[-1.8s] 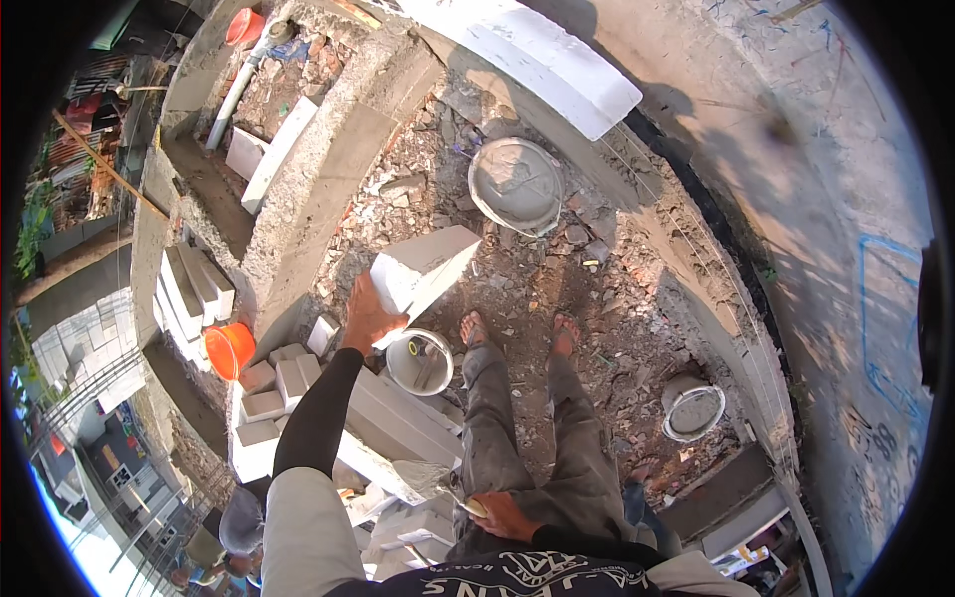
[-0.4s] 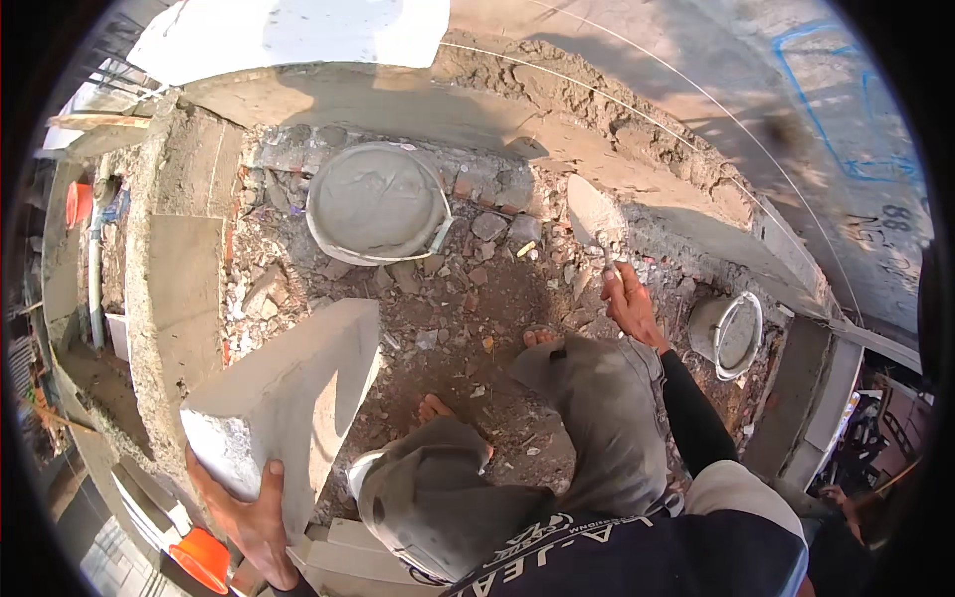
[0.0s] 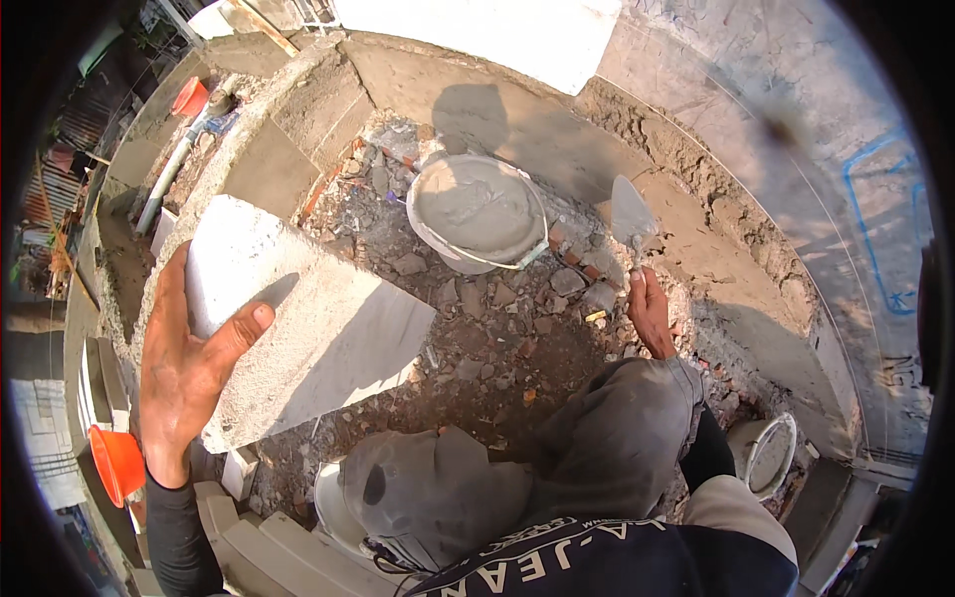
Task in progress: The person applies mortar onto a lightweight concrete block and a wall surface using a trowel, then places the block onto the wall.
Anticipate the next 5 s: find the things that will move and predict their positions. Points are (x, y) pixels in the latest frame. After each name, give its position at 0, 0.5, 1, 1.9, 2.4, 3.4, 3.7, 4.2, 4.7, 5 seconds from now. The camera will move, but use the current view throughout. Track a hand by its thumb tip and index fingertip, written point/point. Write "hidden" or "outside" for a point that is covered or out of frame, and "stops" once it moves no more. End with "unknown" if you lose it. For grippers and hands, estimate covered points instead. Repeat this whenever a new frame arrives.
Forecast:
white lightweight concrete block: (298, 325) (282, 351) (258, 366) (232, 377) (237, 378) (252, 375) (242, 373) (236, 370) (234, 377) (251, 357)
wooden-handled trowel: (634, 228) (539, 165) (555, 111) (472, 57) (487, 91) (585, 134) (588, 121) (464, 58) (532, 102) (481, 73)
left hand: (272, 310)/(197, 245) (259, 361)/(174, 284) (225, 404)/(153, 335) (228, 459)/(144, 391) (216, 457)/(137, 395) (220, 428)/(143, 370) (217, 442)/(142, 375) (220, 451)/(140, 381) (217, 457)/(134, 389) (221, 409)/(143, 347)
right hand: (634, 277)/(634, 275) (538, 200)/(550, 187) (547, 152)/(562, 146) (481, 82)/(498, 81) (491, 119)/(507, 111) (587, 175)/(598, 157) (602, 173)/(612, 150) (471, 79)/(485, 84) (535, 138)/(549, 128) (486, 96)/(497, 98)

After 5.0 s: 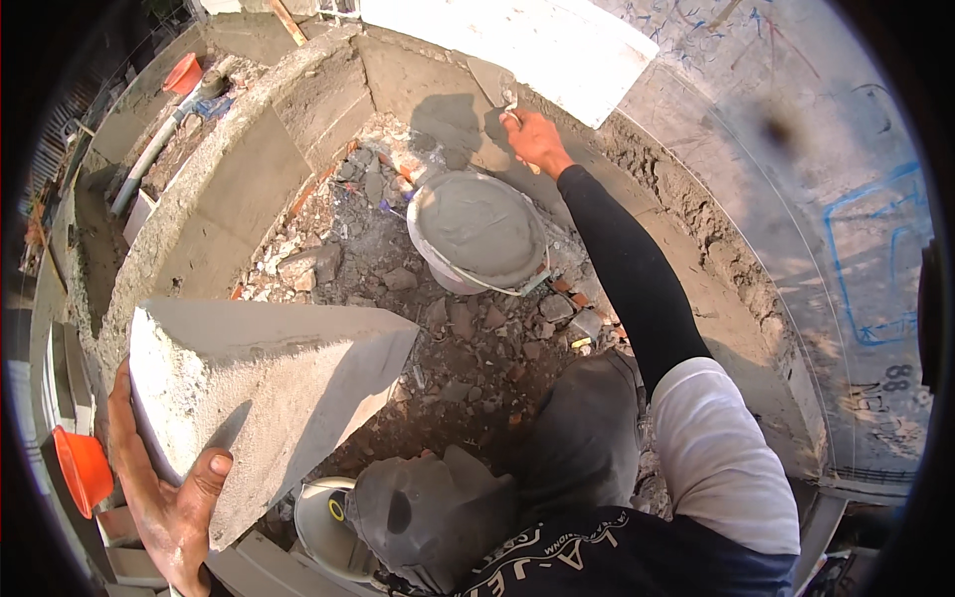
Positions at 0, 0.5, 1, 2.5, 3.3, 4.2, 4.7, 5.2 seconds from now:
white lightweight concrete block: (257, 391) (283, 396) (306, 409) (256, 430) (235, 439) (273, 441) (263, 442) (247, 471)
wooden-handled trowel: (498, 93) (624, 226) (589, 293) (491, 222) (251, 354) (371, 356) (324, 381) (228, 446)
left hand: (229, 457)/(122, 369) (224, 434)/(132, 347) (222, 436)/(128, 349) (202, 497)/(116, 420) (176, 472)/(113, 414) (188, 505)/(113, 447) (208, 508)/(123, 444) (215, 518)/(131, 464)
right hand: (502, 117)/(510, 119) (625, 274)/(627, 264) (595, 332)/(597, 319) (515, 239)/(498, 249) (343, 424)/(316, 381) (432, 397)/(413, 369) (400, 430)/(364, 390) (342, 497)/(299, 463)

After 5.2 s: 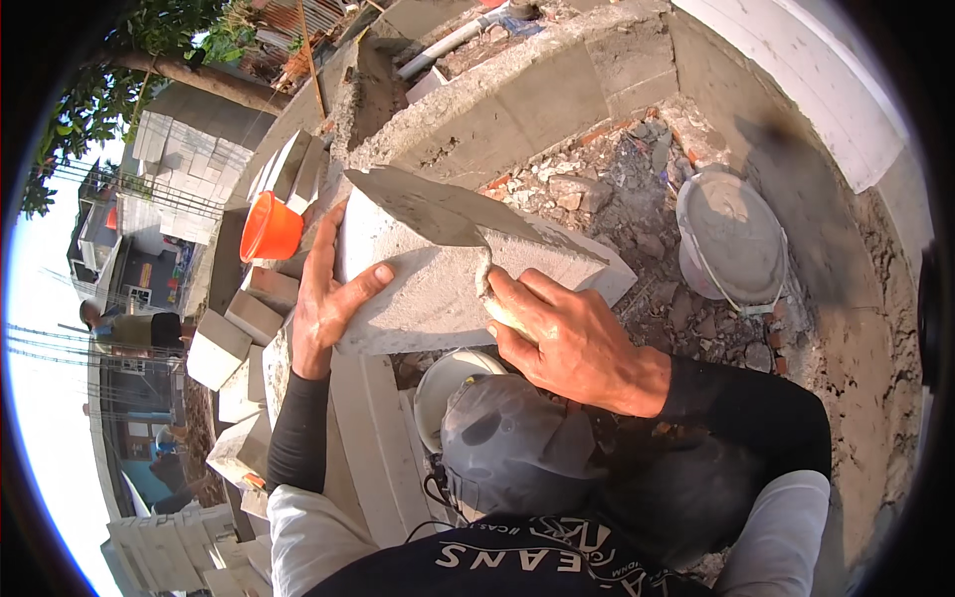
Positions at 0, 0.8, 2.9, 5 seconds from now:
white lightweight concrete block: (448, 269) (479, 280) (568, 222) (567, 218)
wooden-handled trowel: (455, 231) (635, 300) hidden hidden
left hand: (395, 273)/(351, 210) (381, 266)/(341, 204) (579, 141)/(511, 81) (563, 145)/(489, 86)
right hand: (507, 332)/(500, 280) (654, 357)/(656, 326) unknown

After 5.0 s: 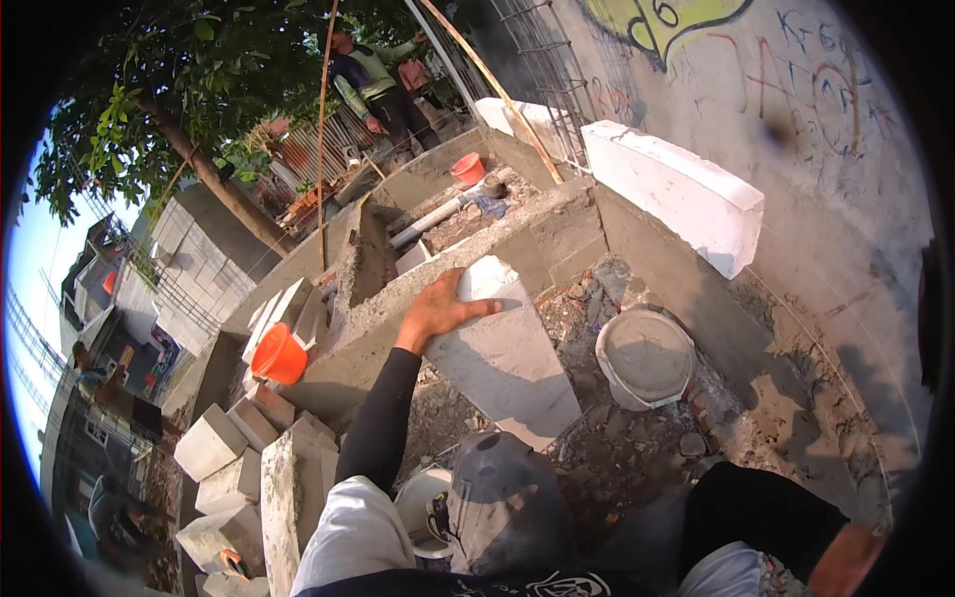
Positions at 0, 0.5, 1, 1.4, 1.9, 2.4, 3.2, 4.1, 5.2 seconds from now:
white lightweight concrete block: (504, 355) (507, 354) (463, 379) (461, 388) (449, 401) (447, 401) (429, 420) (432, 414) (447, 407)
wooden-handled trowel: hidden hidden hidden (732, 144) (672, 348) (663, 361) (575, 415) (596, 421) (527, 391)
left hand: (498, 309)/(460, 273) (496, 317)/(456, 277) (425, 357)/(392, 317) (412, 370)/(385, 331) (383, 388)/(362, 348) (378, 391)/(352, 350) (332, 407)/(306, 374) (334, 409)/(303, 371) (379, 393)/(345, 352)

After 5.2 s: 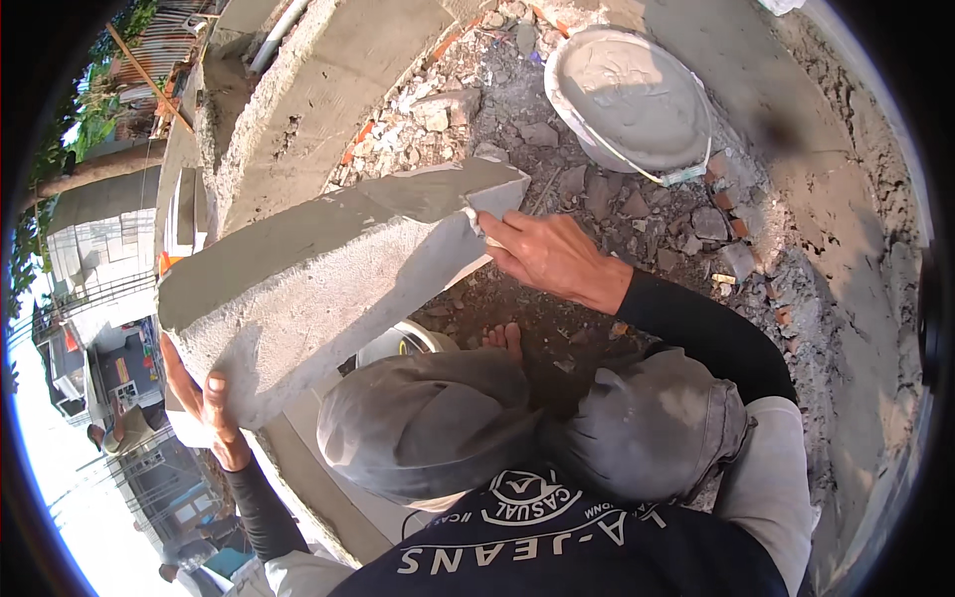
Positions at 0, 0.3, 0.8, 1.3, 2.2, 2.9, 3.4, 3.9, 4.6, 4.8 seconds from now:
white lightweight concrete block: (325, 291) (333, 284) (340, 277) (331, 283) (331, 284) (315, 289) (313, 295) (313, 293) (319, 290) (311, 294)
wooden-handled trowel: (440, 199) (545, 182) (548, 194) (568, 216) (575, 205) (464, 168) (542, 89) (675, 120) (461, 189) (457, 184)
right hand: (495, 258)/(482, 222) (573, 227)/(577, 215) (563, 239)/(570, 227) (587, 261)/(596, 249) (588, 245)/(597, 239) (492, 224)/(498, 213) (603, 147)/(603, 129) (690, 133)/(687, 154) (499, 247)/(492, 216) (493, 227)/(494, 207)

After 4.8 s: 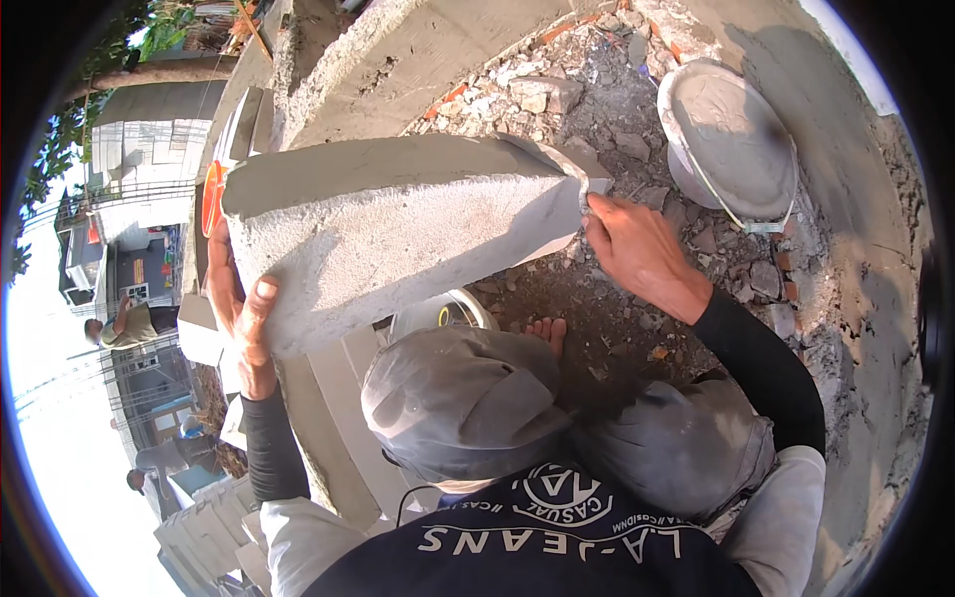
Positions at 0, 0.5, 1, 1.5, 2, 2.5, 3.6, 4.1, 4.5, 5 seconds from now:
white lightweight concrete block: (391, 231) (401, 228) (402, 214) (410, 212) (391, 208) (387, 181) (441, 187) stops
wooden-handled trowel: (564, 167) (557, 110) (504, 157) (682, 207) (755, 149) (771, 165) hidden hidden hidden hidden
left hand: (271, 282)/(229, 209) (253, 273)/(222, 214) (248, 260)/(220, 205) (278, 236)/(237, 164) (292, 292)/(238, 220) (296, 272)/(250, 208) (301, 263)/(251, 202) (299, 259)/(250, 200) (299, 253)/(253, 197) (300, 251)/(255, 193)
right hand: (589, 219)/(592, 201) (580, 177)/(584, 164) (559, 223)/(558, 189) (693, 271)/(700, 259) (766, 178)/(777, 190) (778, 187)/(758, 198) unknown

